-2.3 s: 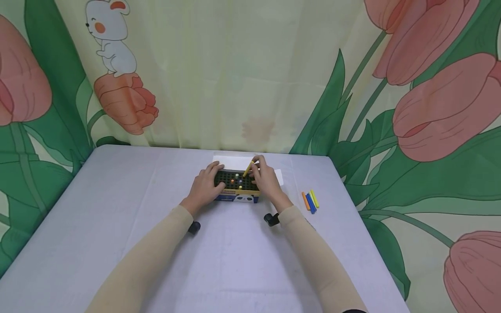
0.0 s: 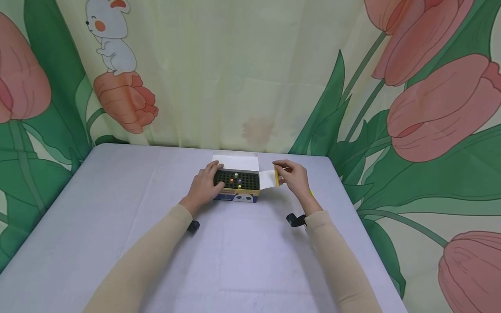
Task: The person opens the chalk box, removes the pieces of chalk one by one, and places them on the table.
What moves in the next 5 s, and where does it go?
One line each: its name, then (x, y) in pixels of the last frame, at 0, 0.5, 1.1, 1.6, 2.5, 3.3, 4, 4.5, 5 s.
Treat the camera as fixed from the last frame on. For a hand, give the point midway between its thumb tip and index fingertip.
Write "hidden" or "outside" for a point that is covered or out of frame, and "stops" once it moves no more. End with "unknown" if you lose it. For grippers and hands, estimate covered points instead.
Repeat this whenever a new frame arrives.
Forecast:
golden yellow chalk stick: (276, 177) (285, 180) (297, 191) (302, 199) stops
right hand: (277, 165) (286, 169) (298, 179) (301, 189) (303, 193) (303, 188) (277, 160) (245, 181) (242, 187)

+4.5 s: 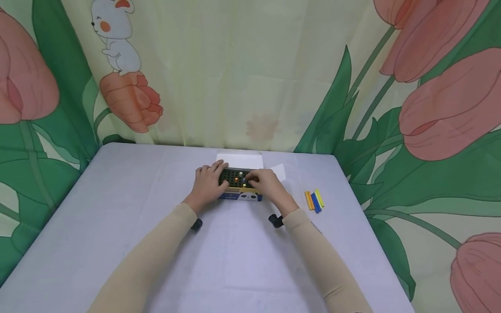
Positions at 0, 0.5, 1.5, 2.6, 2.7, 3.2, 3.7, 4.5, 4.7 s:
pale yellow chalk stick: (244, 185) (244, 185) (245, 185) (244, 183) (244, 182) (246, 180) (249, 179) (264, 179) (268, 179)
right hand: (249, 180) (246, 186) (246, 186) (247, 180) (247, 179) (249, 173) (254, 170) (264, 166) (267, 167)

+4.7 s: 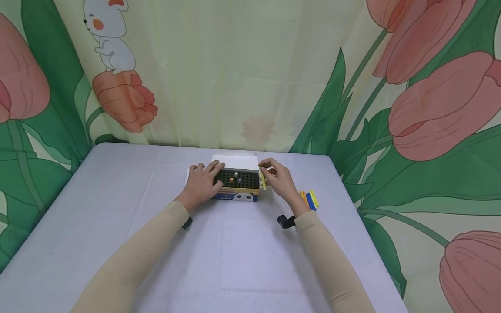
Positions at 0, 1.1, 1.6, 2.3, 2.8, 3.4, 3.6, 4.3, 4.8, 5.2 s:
pale yellow chalk stick: (263, 179) (289, 183) (297, 195) (301, 200) stops
right hand: (263, 167) (291, 170) (298, 183) (301, 190) (301, 193) (301, 180) (298, 168) (265, 152) (244, 175) (242, 181)

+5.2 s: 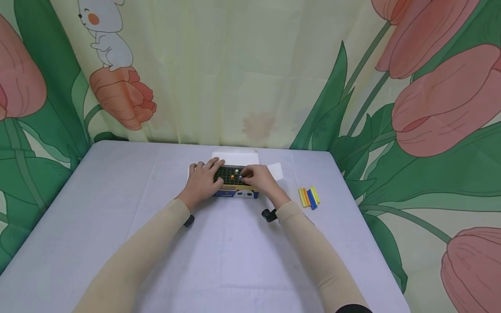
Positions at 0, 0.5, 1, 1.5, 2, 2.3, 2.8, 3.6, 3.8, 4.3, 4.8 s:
lilac chalk stick: (240, 177) (240, 177) (240, 177) (240, 176) (240, 175) (240, 175) (241, 174) (246, 169) (251, 167) (257, 167) (275, 169)
right hand: (243, 178) (242, 178) (242, 178) (242, 176) (243, 173) (243, 171) (245, 168) (253, 159) (257, 157) (264, 156) (279, 157)

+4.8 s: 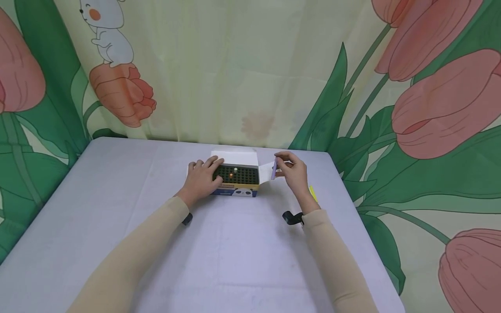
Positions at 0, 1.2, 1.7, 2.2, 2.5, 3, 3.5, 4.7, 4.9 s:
lilac chalk stick: (274, 169) (295, 193) (296, 197) stops
right hand: (279, 157) (296, 183) (297, 189) (298, 191) (299, 188) (306, 170) (286, 156) (237, 174) (234, 176)

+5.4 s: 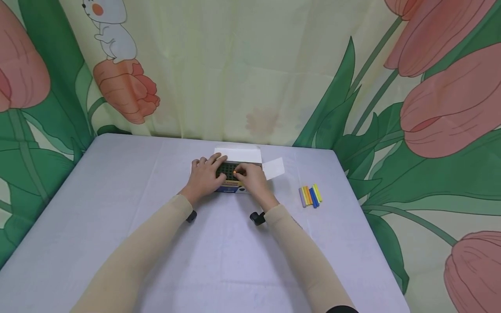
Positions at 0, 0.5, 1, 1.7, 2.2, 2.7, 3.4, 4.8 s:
orange chalk stick: (235, 172) (235, 172) (235, 170) (237, 168) (242, 164) (251, 162) (278, 164) (298, 194)
right hand: (236, 174) (237, 172) (239, 168) (241, 163) (246, 155) (254, 152) (281, 152) (300, 184)

